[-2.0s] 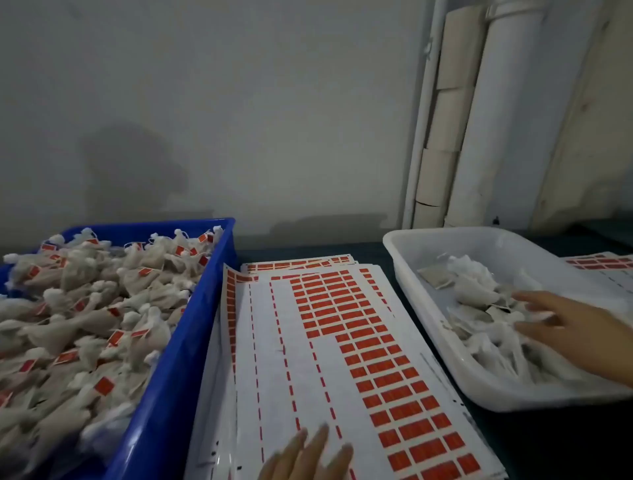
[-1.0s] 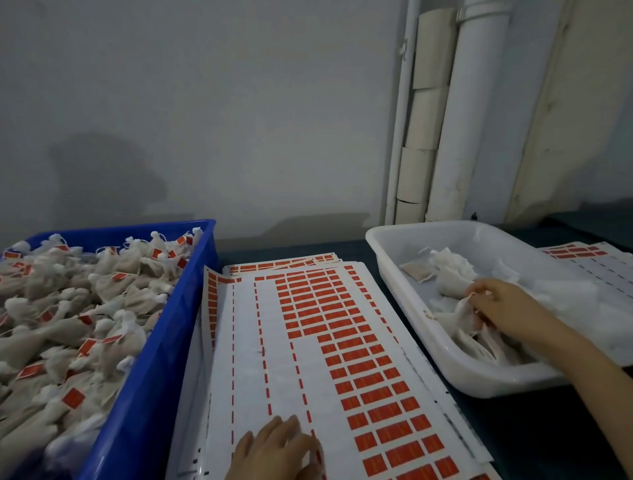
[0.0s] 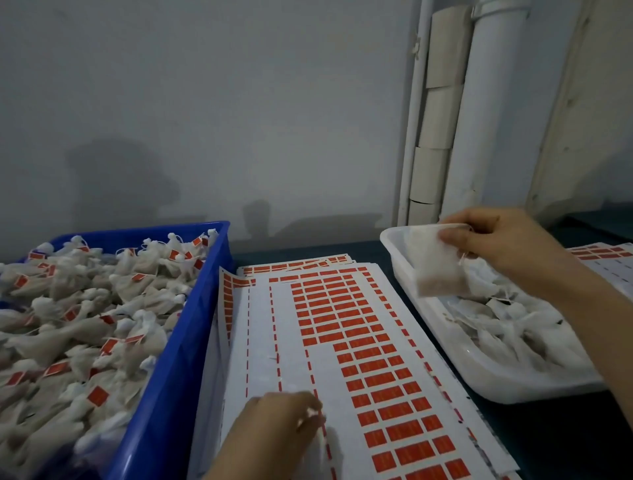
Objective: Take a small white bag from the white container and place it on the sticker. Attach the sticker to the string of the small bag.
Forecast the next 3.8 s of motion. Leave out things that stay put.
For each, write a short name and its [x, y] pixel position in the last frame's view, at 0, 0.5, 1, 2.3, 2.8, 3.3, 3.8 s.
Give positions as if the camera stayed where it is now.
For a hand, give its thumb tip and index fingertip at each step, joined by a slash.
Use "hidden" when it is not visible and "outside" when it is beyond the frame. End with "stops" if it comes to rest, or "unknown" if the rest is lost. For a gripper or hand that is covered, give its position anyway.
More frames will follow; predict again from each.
small white drawstring bag: [436, 260] [317, 331] [296, 352] hidden [305, 381] [313, 369] [321, 357]
left hand: [330, 409]/[331, 390] [334, 309]/[326, 299] [315, 328]/[310, 326] [333, 347]/[326, 348] [342, 385]/[334, 370] unknown
right hand: [439, 228]/[432, 227] [322, 304]/[319, 306] [312, 312]/[307, 302] [334, 333]/[328, 342] [324, 347]/[328, 346] unknown

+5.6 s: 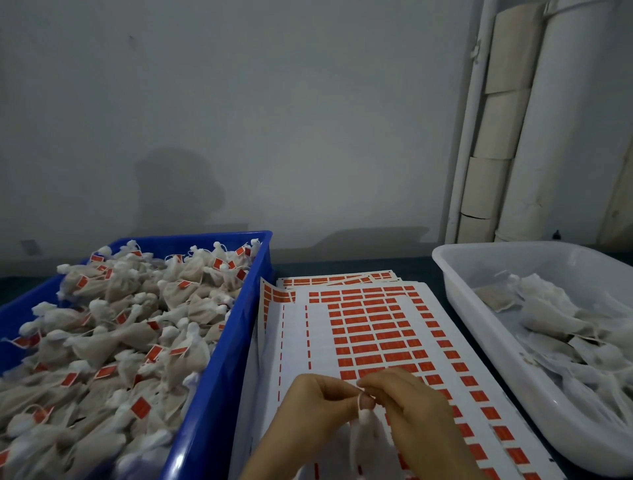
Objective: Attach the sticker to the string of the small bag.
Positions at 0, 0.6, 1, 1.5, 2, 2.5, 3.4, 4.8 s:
small white drawstring bag: [365, 438] [343, 417] [339, 430] [343, 420] [334, 394] [338, 441] [319, 442] [321, 415]
left hand: [368, 391]/[373, 395] [344, 370]/[352, 370] [340, 367]/[348, 365] [330, 361]/[348, 361] [346, 376]/[342, 376] [337, 373]/[338, 393] [324, 374]/[330, 385] [317, 361]/[325, 366]
right hand: [358, 365]/[355, 374] [354, 378]/[356, 378] [338, 375]/[339, 381] [345, 372]/[344, 383] [363, 360]/[355, 364] [356, 354]/[351, 359] [323, 400]/[354, 348] [338, 397]/[352, 380]

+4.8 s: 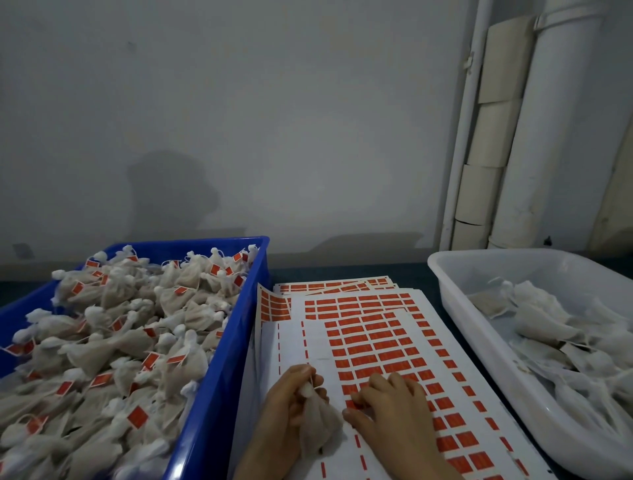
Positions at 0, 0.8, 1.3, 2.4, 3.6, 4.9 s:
small white drawstring bag: [318, 423] [313, 422] [315, 423] [312, 424] [350, 414] [354, 420]
red label sticker: hidden hidden hidden [365, 402] [382, 344] [366, 353]
left hand: [315, 368]/[323, 373] [317, 371]/[321, 377] [312, 372]/[318, 378] [310, 375]/[315, 377] [347, 352]/[352, 353] [355, 358]/[364, 355]
right hand: [335, 404]/[350, 387] [345, 409]/[343, 380] [341, 422]/[345, 391] [350, 388]/[353, 381] [380, 343]/[377, 335] [361, 356]/[362, 345]

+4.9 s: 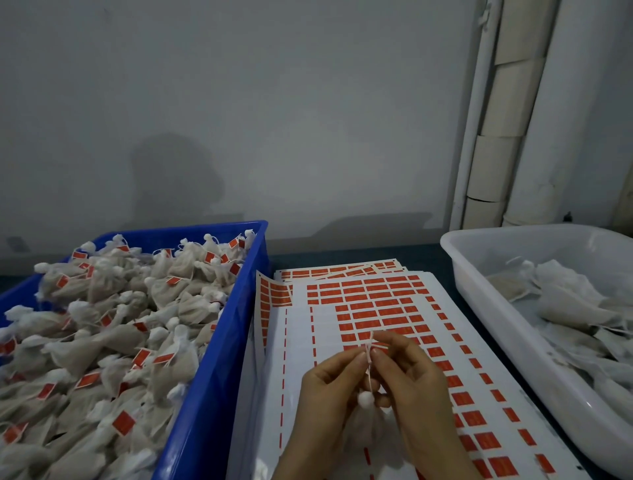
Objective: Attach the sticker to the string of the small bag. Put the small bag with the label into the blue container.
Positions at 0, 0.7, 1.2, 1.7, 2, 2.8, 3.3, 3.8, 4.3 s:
small white drawstring bag: [365, 423] [366, 420] [362, 417] [363, 417] [364, 418] [362, 417] [364, 417] [255, 289] [193, 316]
red label sticker: [377, 346] [359, 350] [355, 344] [362, 348] [367, 348] [362, 356] [364, 361] [235, 247] hidden
left hand: [364, 354]/[375, 349] [366, 358]/[370, 352] [354, 350]/[351, 348] [357, 354]/[362, 349] [360, 353]/[360, 346] [352, 351]/[355, 349] [355, 353]/[357, 354] [237, 244]/[229, 252] [233, 327]/[219, 322]
right hand: [371, 350]/[372, 338] [369, 349]/[374, 348] [366, 352]/[368, 350] [362, 357]/[361, 349] [370, 356]/[383, 330] [359, 360]/[366, 357] [364, 363]/[366, 354] [381, 356]/[370, 354] [379, 360]/[371, 356]

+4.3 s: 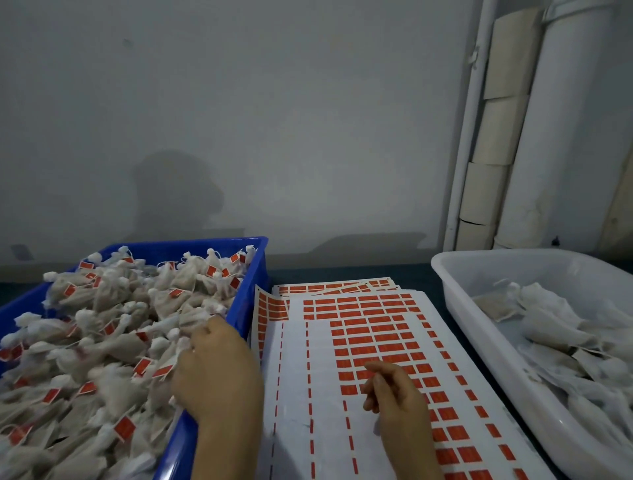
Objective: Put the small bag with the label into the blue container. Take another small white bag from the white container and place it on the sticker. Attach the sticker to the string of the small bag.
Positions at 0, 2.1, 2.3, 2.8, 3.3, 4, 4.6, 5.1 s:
small white drawstring bag: hidden [489, 298] [376, 372] [367, 374] [350, 392] [328, 393] stops
left hand: [233, 338]/[220, 333] [368, 414]/[358, 377] [357, 402]/[351, 381] [360, 404]/[361, 392] [360, 374]/[354, 360] [346, 366]/[342, 366] stops
right hand: [369, 374]/[361, 370] [504, 269]/[493, 279] [383, 341]/[379, 328] [364, 350]/[366, 348] [346, 374]/[348, 367] [350, 374]/[351, 374] [370, 368]/[374, 370] [341, 388]/[344, 354]

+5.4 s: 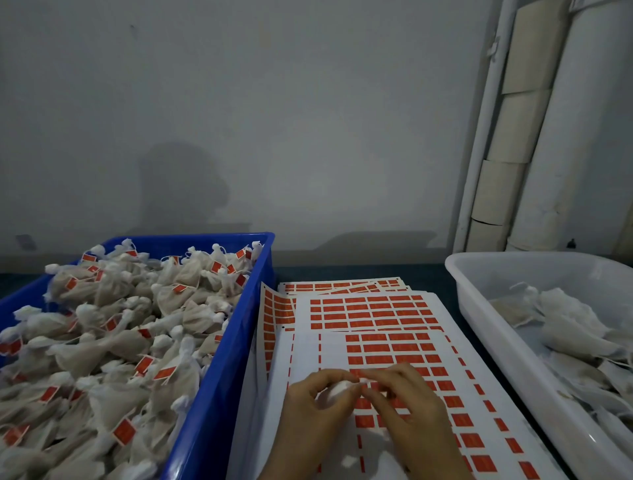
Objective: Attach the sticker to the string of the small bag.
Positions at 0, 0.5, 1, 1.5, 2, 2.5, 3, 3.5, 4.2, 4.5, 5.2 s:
small white drawstring bag: [339, 398] [341, 401] [336, 401] [361, 399] [349, 400] [348, 390] [343, 391] [340, 394] [349, 403] [349, 419] [357, 415]
left hand: [356, 379]/[354, 373] [370, 393]/[359, 382] [365, 387]/[354, 375] [364, 382]/[354, 396] [357, 375]/[358, 385] [351, 382]/[347, 379] [337, 370]/[334, 376] [334, 380]/[335, 386] [342, 369]/[354, 366] [348, 379]/[361, 379] [352, 376]/[362, 377]
right hand: [357, 383]/[354, 366] [363, 399]/[360, 387] [360, 384]/[368, 388] [362, 387]/[362, 384] [343, 408]/[351, 411] [344, 410]/[345, 390] [347, 400]/[346, 403] [348, 401]/[346, 401] [366, 390]/[366, 379] [366, 391]/[354, 382] [370, 387]/[362, 378]

